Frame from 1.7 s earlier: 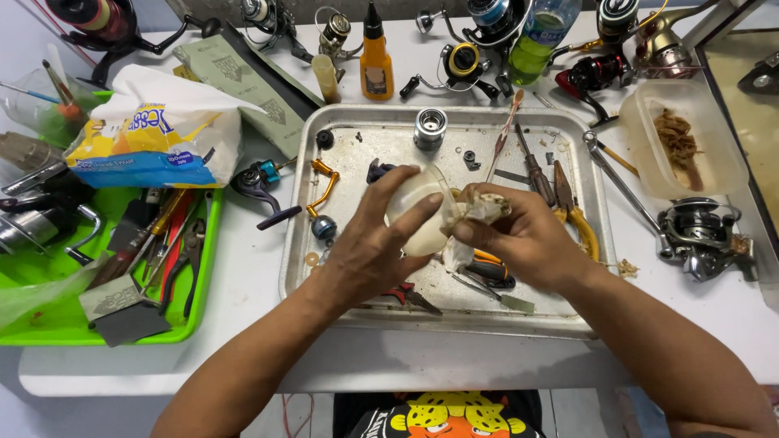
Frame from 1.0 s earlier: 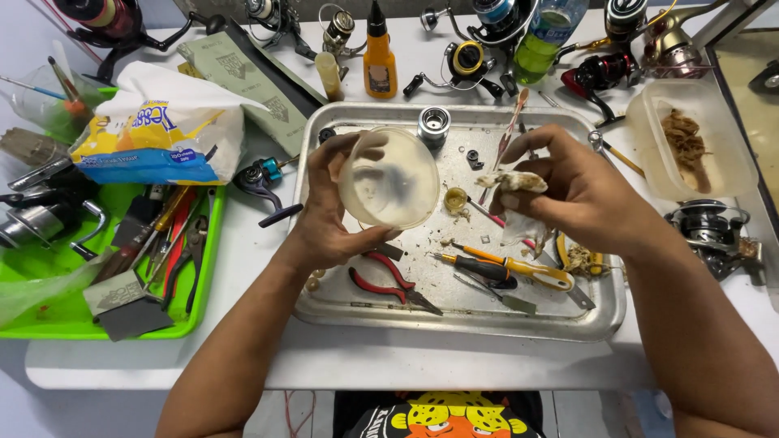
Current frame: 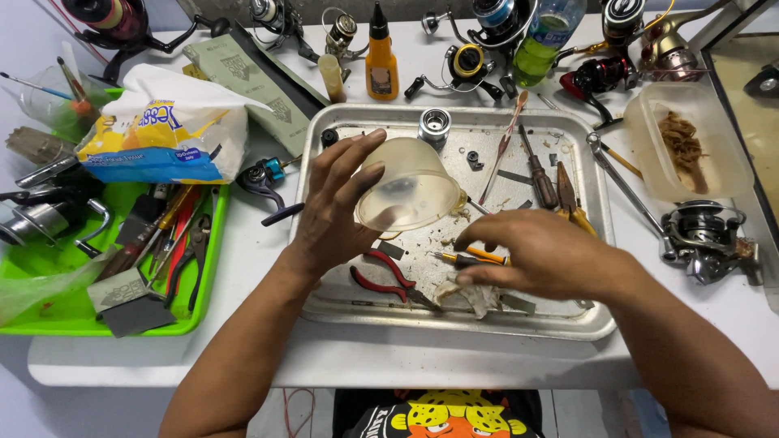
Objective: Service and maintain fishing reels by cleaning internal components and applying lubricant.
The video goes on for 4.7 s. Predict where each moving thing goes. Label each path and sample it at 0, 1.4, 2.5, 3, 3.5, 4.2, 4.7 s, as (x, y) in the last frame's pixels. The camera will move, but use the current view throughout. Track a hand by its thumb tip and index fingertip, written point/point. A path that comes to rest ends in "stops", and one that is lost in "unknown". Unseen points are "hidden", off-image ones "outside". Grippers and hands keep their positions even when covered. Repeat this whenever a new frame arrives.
clear plastic cup: (408, 185) (484, 86) (308, 141) (365, 162) (378, 160) stops
dark blue reel rotor: (394, 189) (394, 189) (390, 185) (468, 155) (464, 185) (443, 225) (443, 214)
left hand: (408, 211)/(385, 164) (379, 182)/(335, 120) (362, 171)/(293, 115) (388, 198)/(352, 116) (400, 205)/(363, 123) (451, 266)/(436, 194) (431, 229)/(440, 232)
right hand: (464, 276)/(459, 251) (513, 113)/(524, 67) (395, 191)/(406, 178) (479, 172)/(474, 143) (493, 187)/(468, 190) (457, 233)/(458, 218) (466, 227)/(454, 209)

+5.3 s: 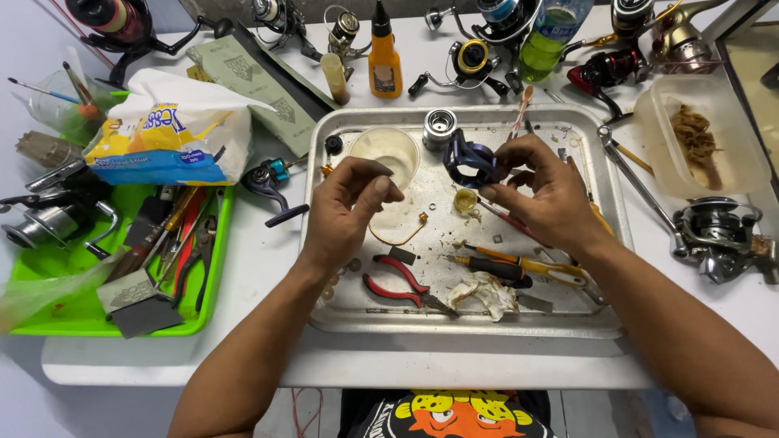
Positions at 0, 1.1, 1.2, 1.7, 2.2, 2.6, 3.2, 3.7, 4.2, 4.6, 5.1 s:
clear plastic cup: (386, 156) (386, 156) (386, 156) (386, 156) (386, 156) (386, 156) (386, 156) (386, 156) (386, 156) (437, 231) (422, 224)
dark blue reel rotor: (471, 162) (337, 144) (349, 152) (368, 165) (349, 148) (354, 166) (398, 193) (491, 112) (480, 132) (487, 129) (487, 129)
left hand: (387, 182)/(389, 174) (328, 167)/(319, 121) (356, 182)/(329, 119) (385, 202)/(351, 135) (338, 167)/(332, 115) (347, 165)/(354, 134) (418, 217)/(397, 139) (417, 200)/(379, 125) (413, 195)/(369, 111) (446, 291)/(441, 172) (430, 288)/(427, 166)
right hand: (483, 193)/(493, 159) (417, 229)/(413, 226) (415, 234)/(415, 234) (409, 235)/(410, 234) (575, 126)/(577, 127) (475, 277)/(479, 262) (424, 214)/(427, 149) (471, 133)/(498, 79) (473, 154)/(478, 107) (553, 47)/(589, 45) (537, 36)/(576, 24)

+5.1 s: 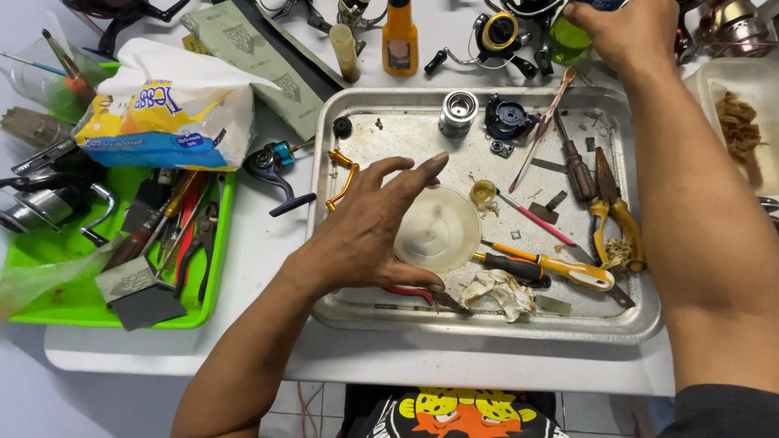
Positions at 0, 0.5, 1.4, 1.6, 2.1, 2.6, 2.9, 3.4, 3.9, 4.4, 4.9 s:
clear plastic cup: (437, 229) (437, 226) (451, 219) stops
plastic bottle of green liquid: (578, 27) (568, 66) (541, 176) (525, 215) (536, 204) (530, 188) (525, 187) (521, 184) stops
blue bottle cap: hidden hidden (522, 154) (508, 193) (509, 163) (470, 154) (424, 172) (402, 188) (404, 190) stops
left hand: (440, 290)/(443, 160) (439, 281)/(449, 160) (463, 266)/(451, 157) (478, 230)/(487, 164) (532, 197)/(530, 155) (521, 155)/(455, 169) (450, 177)/(420, 184) (411, 199)/(416, 175) (415, 201)/(421, 181) (421, 207)/(421, 180) (421, 206)/(408, 194)

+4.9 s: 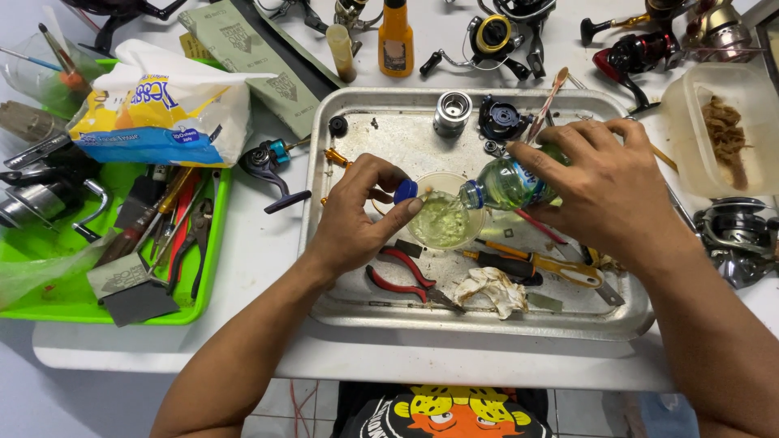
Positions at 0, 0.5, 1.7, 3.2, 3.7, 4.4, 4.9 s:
clear plastic cup: (444, 212) (444, 212) hidden (450, 210) (439, 201) (408, 171) (438, 210)
plastic bottle of green liquid: (515, 181) (532, 172) (681, 315) (403, 87) stops
blue bottle cap: (405, 191) (428, 177) hidden (404, 37) stops
left hand: (420, 201)/(407, 190) (438, 202)/(430, 157) (643, 284)/(641, 293) (451, 263)/(440, 161) (441, 247)/(409, 137) (418, 220)/(360, 112) (433, 257)/(416, 156)
right hand: (525, 214)/(514, 143) (516, 220)/(533, 138) (674, 283)/(566, 240) (451, 134)/(473, 55) (557, 151)/(566, 131) (572, 147)/(578, 129) (573, 142)/(584, 125)

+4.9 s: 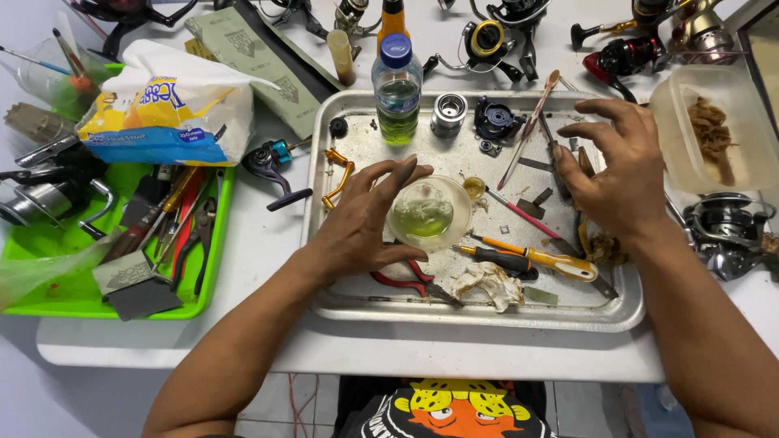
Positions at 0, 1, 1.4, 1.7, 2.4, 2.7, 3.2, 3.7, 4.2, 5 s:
small metal bearing and gear parts: (489, 148) (489, 148) (487, 152) (481, 149) (433, 207) (430, 223) stops
left hand: (426, 259)/(408, 162) (436, 262)/(421, 159) (436, 267)/(426, 166) (437, 264)/(425, 163) (375, 182)/(368, 151) (386, 189)/(377, 176) (372, 178)/(366, 177) (372, 176)/(370, 162) (426, 258)/(420, 169) (429, 254)/(426, 165)
right hand: (558, 149)/(567, 132) (504, 163)/(511, 148) (494, 166)/(507, 153) (487, 163)/(497, 152) (445, 223)/(456, 214) (452, 213)/(463, 202) (564, 176)/(564, 158) (544, 288)/(543, 268) (552, 287)/(557, 265) (492, 226)/(500, 208)

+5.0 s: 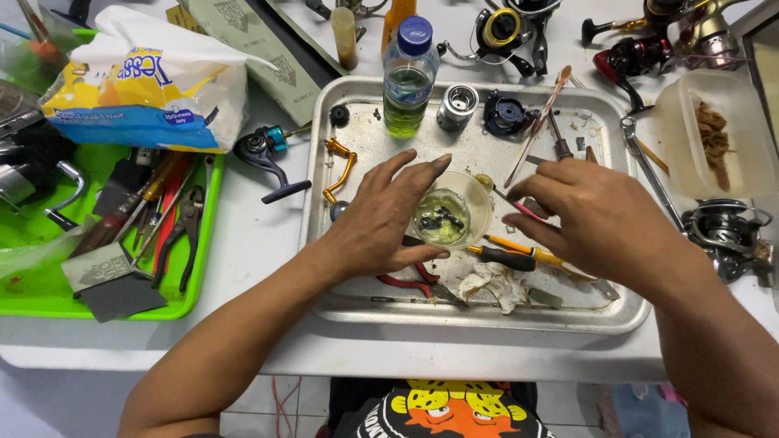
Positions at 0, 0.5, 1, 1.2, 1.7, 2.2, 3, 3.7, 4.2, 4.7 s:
clear plastic cup: (450, 211) (473, 207) (473, 207) (473, 207) (473, 207) (473, 207) (473, 207) (457, 212) (460, 216) (446, 221)
crumpled stained tissue: (493, 286) (502, 291) (482, 256) (485, 274) (504, 294) stops
yellow-handled paintbrush: (651, 156) (651, 156) (651, 156) (651, 156) (651, 156) (651, 156) (627, 117) (653, 126) (688, 139) (587, 196)
left hand: (442, 250)/(447, 157) (461, 259)/(460, 193) (476, 275)/(485, 262) (480, 283)/(490, 277) (457, 261)/(452, 235) (425, 222)/(423, 212) (422, 224)/(414, 213) (433, 270)/(441, 227) (445, 282)/(439, 247) (431, 280)/(421, 251)
right hand: (512, 224)/(520, 205) (510, 294)/(514, 284) (495, 272)/(492, 257) (495, 284)/(497, 278) (554, 259)/(555, 242) (671, 145)/(697, 162) (650, 157)/(657, 159) unknown

